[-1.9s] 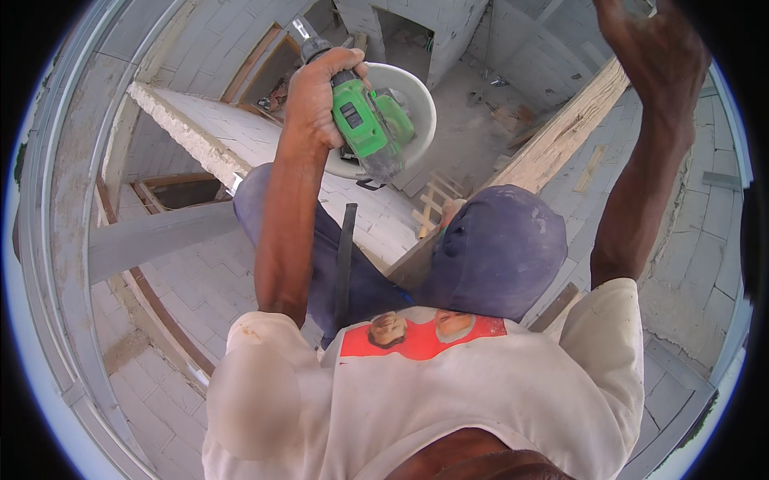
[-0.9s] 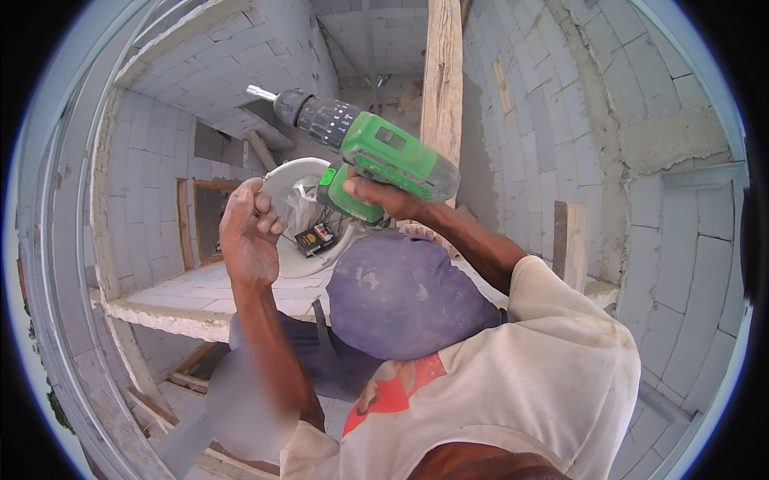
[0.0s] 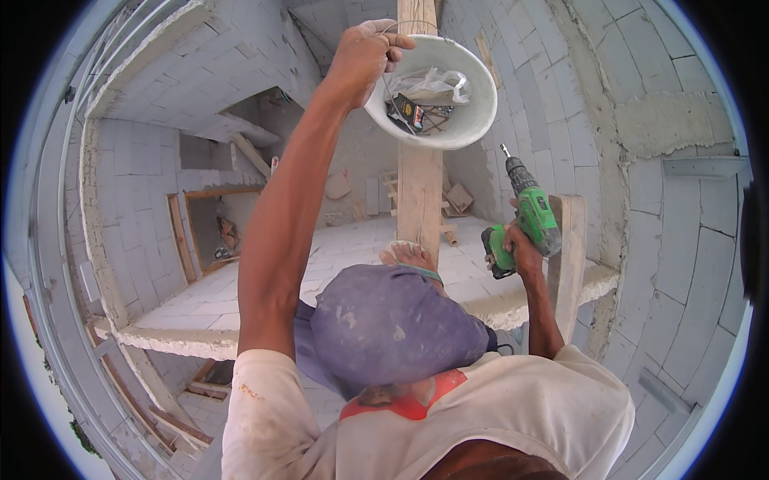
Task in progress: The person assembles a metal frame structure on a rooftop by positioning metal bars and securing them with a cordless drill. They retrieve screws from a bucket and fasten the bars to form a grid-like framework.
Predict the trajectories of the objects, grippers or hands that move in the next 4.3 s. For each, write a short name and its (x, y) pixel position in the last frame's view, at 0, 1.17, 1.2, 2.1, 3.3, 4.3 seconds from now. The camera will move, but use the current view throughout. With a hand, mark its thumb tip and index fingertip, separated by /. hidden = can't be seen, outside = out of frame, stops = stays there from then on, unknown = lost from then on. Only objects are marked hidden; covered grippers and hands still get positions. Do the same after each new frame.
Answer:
green cordless drill: (532, 218) (407, 200) (407, 199) (409, 191) hidden (381, 234)
left hand: (389, 41)/(388, 23) (404, 178)/(395, 171) (404, 176)/(395, 168) (418, 171)/(393, 162) outside outside
right hand: (509, 229)/(513, 203) (434, 194)/(420, 173) (434, 194)/(419, 171) (448, 196)/(437, 166) (437, 166)/(413, 144) (450, 186)/(433, 153)

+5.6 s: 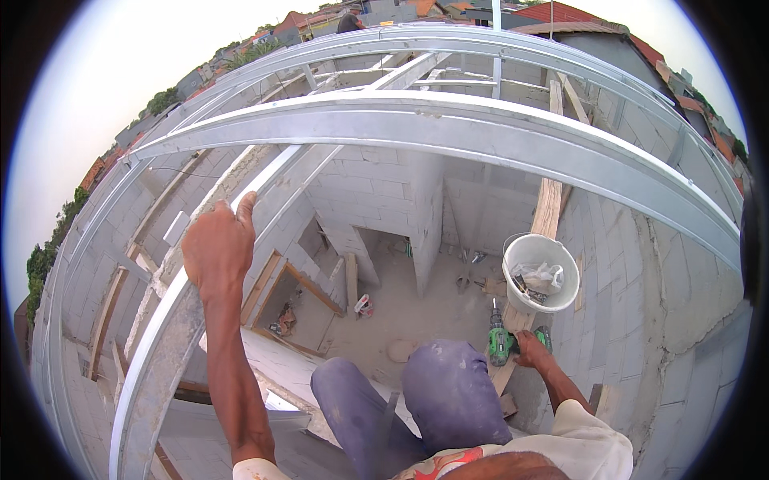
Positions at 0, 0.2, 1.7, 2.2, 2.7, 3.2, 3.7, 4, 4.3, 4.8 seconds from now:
green cordless drill: (501, 343) (501, 344) (427, 383) (427, 383) (427, 383) (427, 383) (427, 383) (427, 383) (427, 383) hidden
left hand: (248, 192)/(222, 218) (248, 194)/(222, 221) (245, 207)/(205, 201) (209, 232)/(170, 222) (211, 256)/(180, 288) (217, 266)/(196, 299) (133, 465)/(96, 465) unknown
right hand: (515, 358)/(515, 333) (512, 359)/(514, 332) (511, 348)/(506, 317) (356, 216)/(326, 178) (356, 103)/(407, 89) (393, 120)/(423, 82) (405, 146)/(417, 119) (402, 152)/(417, 122) (401, 145)/(414, 117) (165, 369)/(118, 329)

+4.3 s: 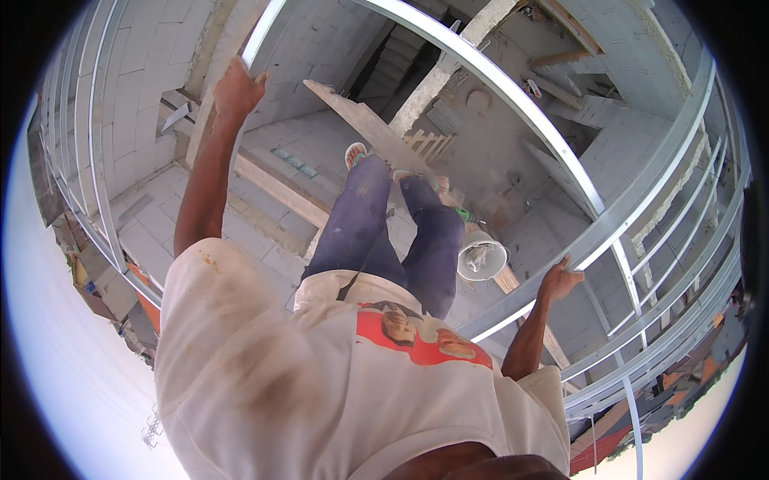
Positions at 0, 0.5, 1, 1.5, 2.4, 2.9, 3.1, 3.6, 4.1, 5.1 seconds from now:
left hand: (265, 76)/(241, 68) (268, 78)/(249, 72) (273, 78)/(258, 70) (278, 83)/(271, 66) (288, 91)/(288, 64) (264, 41)/(282, 43) (261, 14)/(255, 13) outside outside (260, 59)/(262, 68)
right hand: (567, 255)/(578, 271) (500, 113)/(530, 83) (405, 22)/(418, 5) (410, 29)/(426, 10) outside outside outside outside outside outside

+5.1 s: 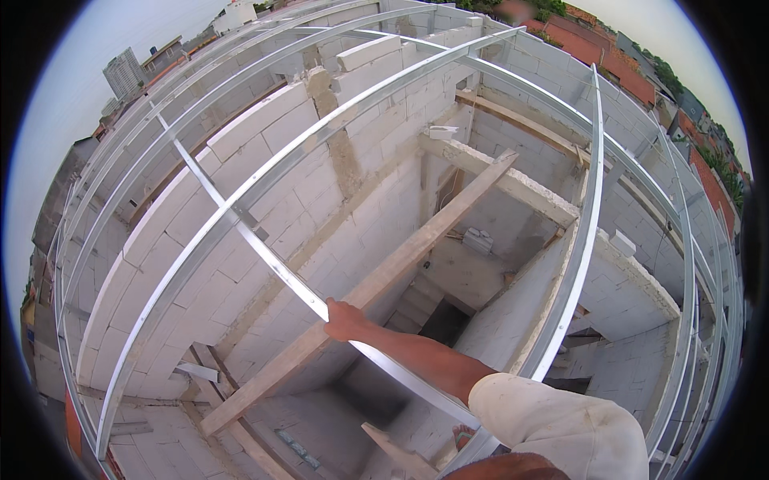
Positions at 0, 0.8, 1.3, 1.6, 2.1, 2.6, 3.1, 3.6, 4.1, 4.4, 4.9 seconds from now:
short metal channel piece: hidden (370, 466) (390, 459) (387, 453) (383, 443) (387, 445) (383, 443) (371, 430) (345, 426) (346, 433) (334, 427)
left hand: (391, 459)/(383, 458) (396, 476)/(382, 475) (395, 470)/(383, 464) (395, 464)/(381, 456) (401, 457)/(387, 449) (404, 463)/(385, 455) (396, 455)/(382, 448) (383, 448)/(368, 443) (370, 450)/(343, 448) (375, 458)/(348, 456) (369, 455)/(341, 452)
right hand: (333, 323)/(334, 310) (542, 384)/(553, 354) (545, 471)/(569, 450) outside/(552, 466) outside outside outside outside stops

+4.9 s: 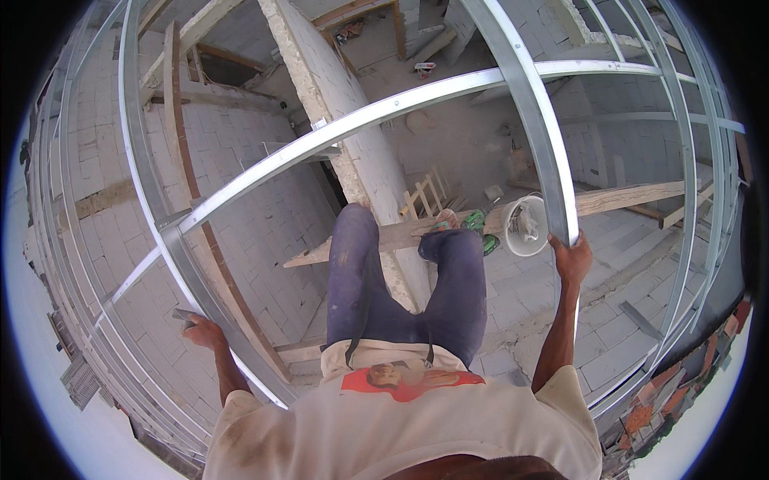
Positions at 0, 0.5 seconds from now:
short metal channel piece: (185, 316) (297, 194)
left hand: (190, 313)/(188, 326) (332, 216)/(323, 237)

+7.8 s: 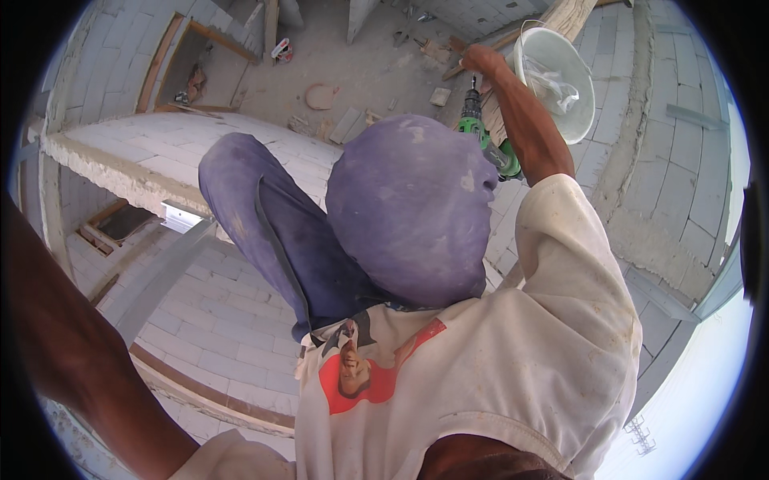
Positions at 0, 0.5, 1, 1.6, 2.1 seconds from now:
green cordless drill: (478, 134) (465, 140) (457, 134) (511, 147) (446, 1)
right hand: (470, 64)/(477, 66) (484, 160)/(490, 130) (468, 149)/(484, 128) (494, 152)/(501, 139) (424, 12)/outside

